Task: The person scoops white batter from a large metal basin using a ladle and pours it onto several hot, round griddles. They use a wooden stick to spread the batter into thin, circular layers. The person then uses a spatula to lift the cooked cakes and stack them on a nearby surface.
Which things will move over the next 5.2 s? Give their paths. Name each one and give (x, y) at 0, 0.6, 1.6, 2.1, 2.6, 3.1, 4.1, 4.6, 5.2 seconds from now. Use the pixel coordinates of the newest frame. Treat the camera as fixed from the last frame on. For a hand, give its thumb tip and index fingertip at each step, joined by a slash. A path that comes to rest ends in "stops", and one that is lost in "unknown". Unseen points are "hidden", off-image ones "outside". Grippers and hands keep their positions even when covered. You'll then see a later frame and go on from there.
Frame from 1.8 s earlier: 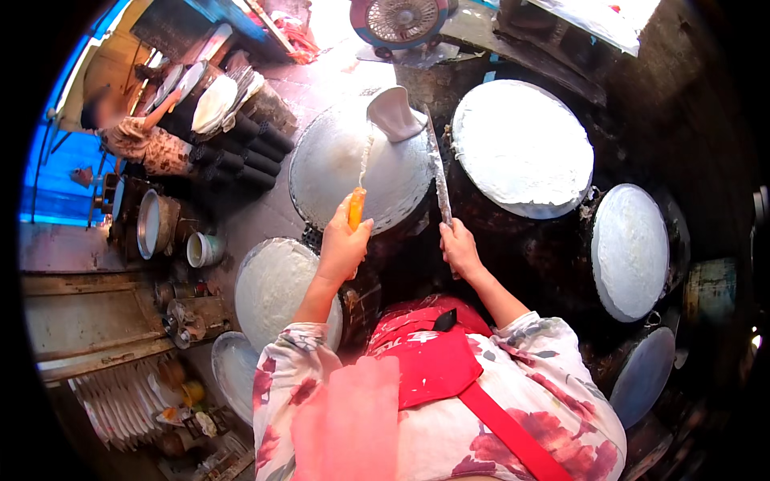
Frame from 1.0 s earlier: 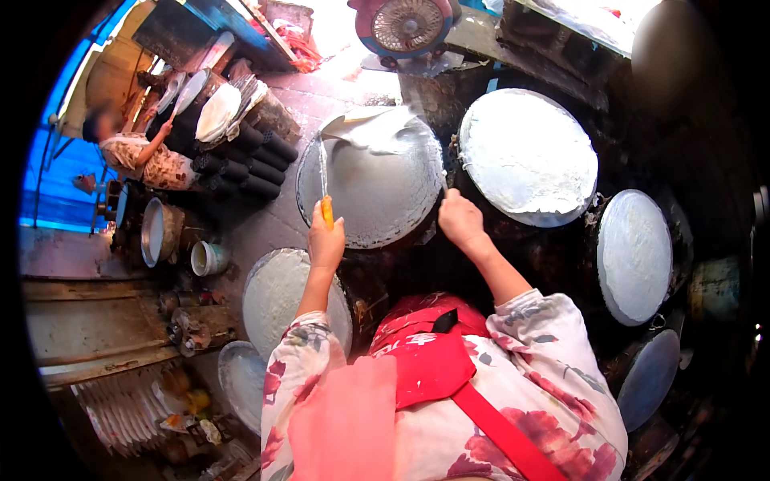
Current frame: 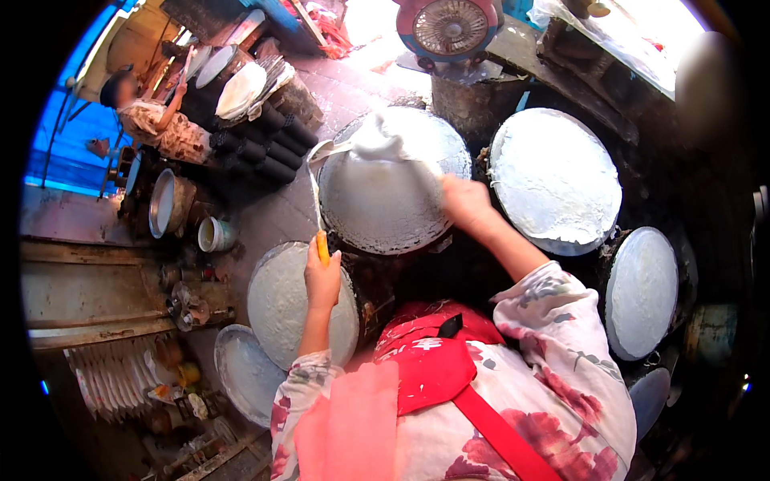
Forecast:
metal ladle with orange handle: (316, 204) (311, 235) (302, 262) (309, 278) (367, 288) (289, 283) (313, 297) (327, 301) (328, 285)
long flat spreading spatula: (415, 166) (375, 182) (387, 143) (376, 169) (474, 226) (370, 235) (422, 256) (449, 206) (471, 172)
left hand: (337, 254)/(318, 237) (332, 270)/(318, 257) (325, 297)/(319, 290) (335, 314)/(327, 305) (367, 349)/(350, 319) (311, 328)/(302, 307) (320, 328)/(326, 316) (334, 330)/(338, 324) (333, 320)/(338, 311)
right hand: (447, 188)/(449, 191) (425, 208)/(427, 207) (437, 161)/(438, 160) (436, 173)/(435, 173) (536, 262)/(545, 259) (396, 274)/(400, 281) (449, 283)/(453, 286) (478, 248)/(482, 252) (482, 220)/(485, 227)

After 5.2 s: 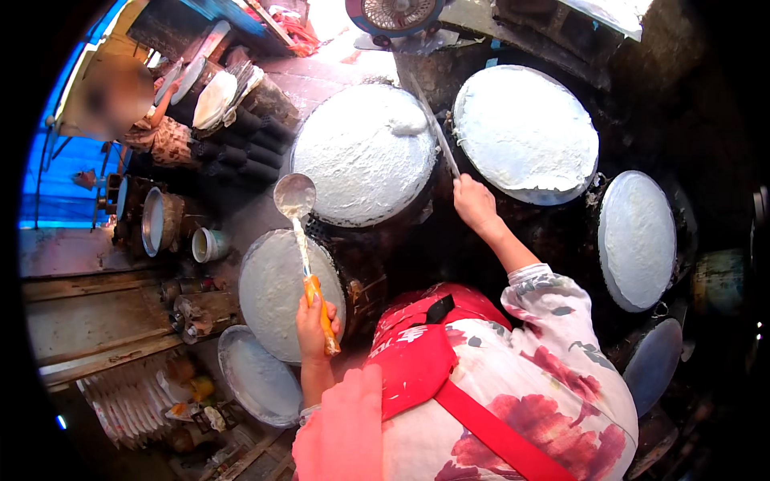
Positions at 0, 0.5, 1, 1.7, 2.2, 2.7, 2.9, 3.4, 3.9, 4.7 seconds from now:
metal ladle with orange handle: (306, 261) (322, 229) (317, 222) (321, 224) (279, 247) (268, 272) (263, 291) (322, 300) (513, 290) (645, 420)
long flat spreading spatula: (438, 135) (395, 152) (430, 162) (363, 197) (401, 119) (359, 182) (396, 160) (419, 263) (573, 350) (612, 426)
left hand: (314, 295)/(320, 286) (329, 258)/(334, 255) (324, 250)/(328, 251) (324, 247)/(336, 239) (275, 278)/(293, 260) (263, 303)/(282, 286) (259, 318)/(277, 303) (303, 314)/(331, 315) (480, 298)/(502, 306) (634, 422)/(635, 414)
right hand: (455, 180)/(461, 187) (430, 177)/(434, 181) (447, 186)/(452, 189) (385, 230)/(392, 233) (427, 159)/(432, 165) (410, 208)/(411, 207) (415, 184)/(420, 188) (446, 315)/(454, 315) (529, 387)/(524, 390) (582, 426)/(573, 423)

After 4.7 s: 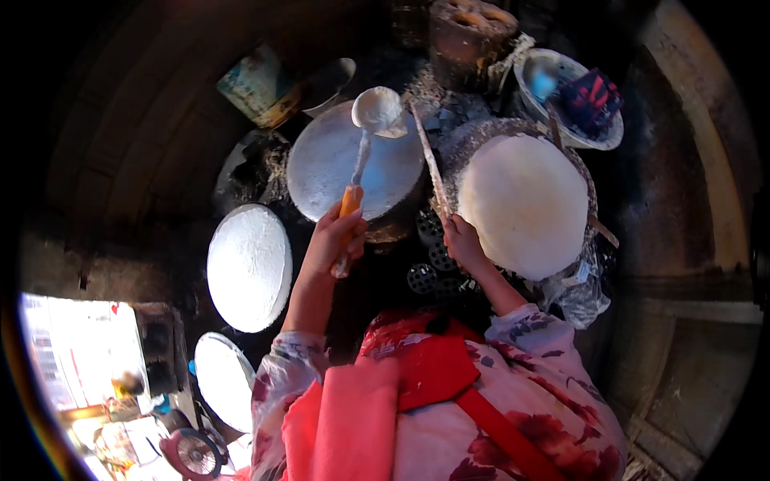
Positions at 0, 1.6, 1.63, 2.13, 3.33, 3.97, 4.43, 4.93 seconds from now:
metal ladle with orange handle: (357, 178) (287, 180) (287, 179) (276, 207) (263, 229) (278, 250) (260, 261) (267, 258)
long flat spreading spatula: (431, 165) (395, 142) (386, 146) (344, 156) (346, 173) (397, 190) (375, 203) (375, 208)
left hand: (358, 212)/(361, 200) (295, 220)/(278, 194) (295, 221)/(279, 195) (286, 250)/(269, 227) (280, 270)/(268, 258) (311, 302)/(290, 284) (284, 307)/(271, 287) (281, 298)/(279, 283)
right hand: (443, 219)/(446, 232) (408, 185)/(410, 186) (400, 188)/(402, 188) (385, 188)/(387, 187) (402, 176)/(402, 176) (445, 239)/(447, 234) (395, 249)/(393, 255) (395, 257)/(398, 262)

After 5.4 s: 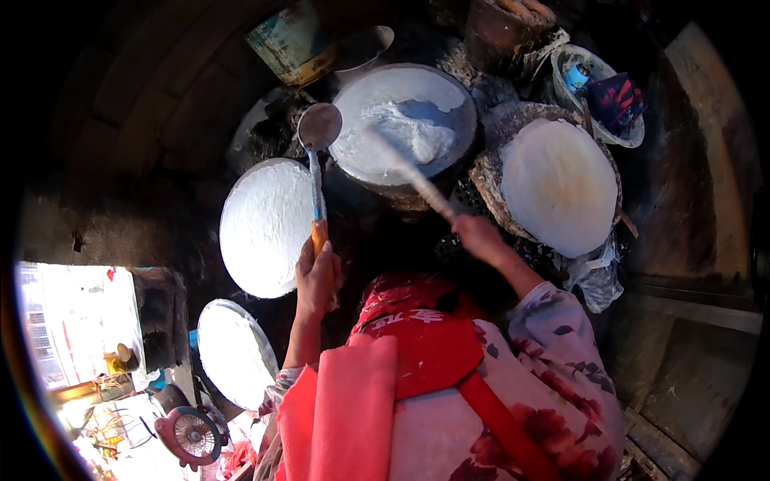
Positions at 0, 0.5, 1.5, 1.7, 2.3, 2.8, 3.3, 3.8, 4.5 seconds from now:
metal ladle with orange handle: (318, 204) (331, 197) (341, 207) (335, 211) (333, 222) (330, 208) (341, 195) (330, 189) (322, 356)
long flat spreading spatula: (417, 180) (448, 150) (455, 136) (451, 132) (398, 132) (452, 132) (401, 161) (399, 143) (414, 192)
left hand: (327, 244)/(329, 233) (336, 231)/(339, 224) (339, 244)/(347, 236) (333, 245)/(342, 237) (334, 255)/(340, 247) (337, 235)/(341, 233) (347, 219)/(347, 218) (318, 224)/(338, 210) (344, 396)/(346, 373)
right hand: (458, 223)/(459, 228) (480, 195)/(483, 207) (474, 184)/(474, 182) (466, 173)/(467, 173) (443, 172)/(443, 170) (478, 184)/(477, 182) (425, 212)/(431, 214) (422, 193)/(428, 194) (449, 207)/(456, 204)

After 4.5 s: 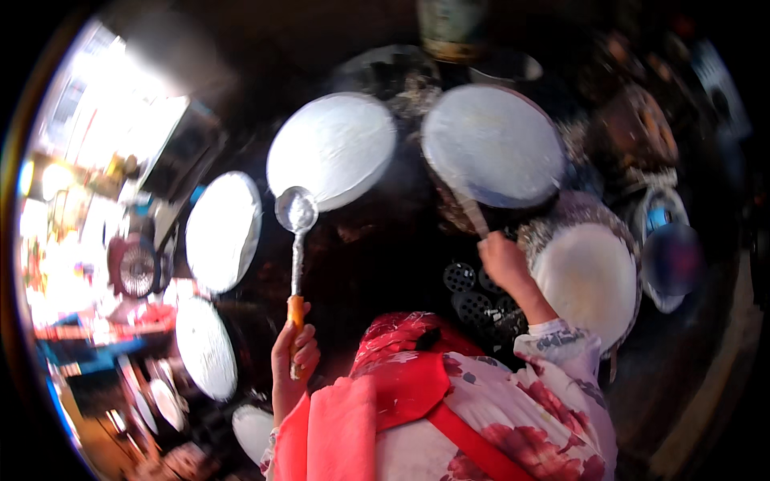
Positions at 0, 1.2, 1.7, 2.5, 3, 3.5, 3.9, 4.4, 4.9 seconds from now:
metal ladle with orange handle: (297, 277) (276, 440) (255, 440) (238, 395) (260, 410) (274, 406) (283, 429) (284, 471) (292, 473)
long flat spreading spatula: (469, 207) (230, 310) (241, 305) (183, 170) hidden (679, 331) (592, 186) (538, 224) (558, 244)
thin round white cake: (223, 231) (223, 231) (229, 229) (278, 190) (576, 224) (589, 268) stops
left hand: (289, 322)/(305, 306) (296, 459)/(293, 445) (272, 454)/(270, 440) (254, 419)/(254, 405) (269, 432)/(275, 419) (276, 431)/(286, 417) (292, 460)/(300, 441) outside outside
right hand: (488, 240)/(495, 241) (276, 282)/(272, 281) (249, 257)/(244, 259) (227, 206)/(238, 204) (707, 289)/(708, 266) (637, 348)/(633, 349) (609, 296)/(614, 292) (569, 298)/(580, 278) (588, 309)/(597, 287)

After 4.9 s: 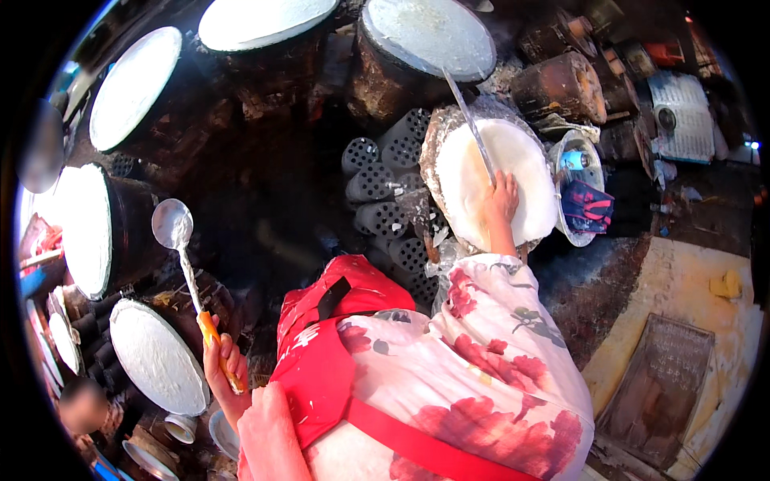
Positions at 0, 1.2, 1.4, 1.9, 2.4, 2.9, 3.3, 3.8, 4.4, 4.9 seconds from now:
metal ladle with orange handle: (196, 298) (266, 399) (278, 394) (283, 427) (301, 459) (245, 441) (132, 309) (191, 46) (178, 58) (155, 85)
long flat spreading spatula: (472, 129) (281, 269) (272, 304) (260, 399) (255, 456) (197, 332) (179, 171) (252, 60) (227, 44) (215, 49)
left hand: (210, 339)/(214, 317) (288, 395)/(285, 402) (296, 393)/(295, 397) (306, 429)/(297, 423) (312, 456)/(304, 448) (256, 438)/(255, 427) (144, 332)/(145, 304) (196, 60)/(200, 59) (188, 81)/(174, 73) (166, 108)/(150, 100)
right hand: (490, 185)/(499, 170) (308, 235)/(310, 223) (296, 273)/(301, 261) (275, 375)/(293, 368) (264, 412)/(268, 397) (234, 311)/(252, 307) (217, 181)/(224, 187) (259, 77)/(266, 82) (236, 73)/(242, 74) (231, 72)/(236, 73)

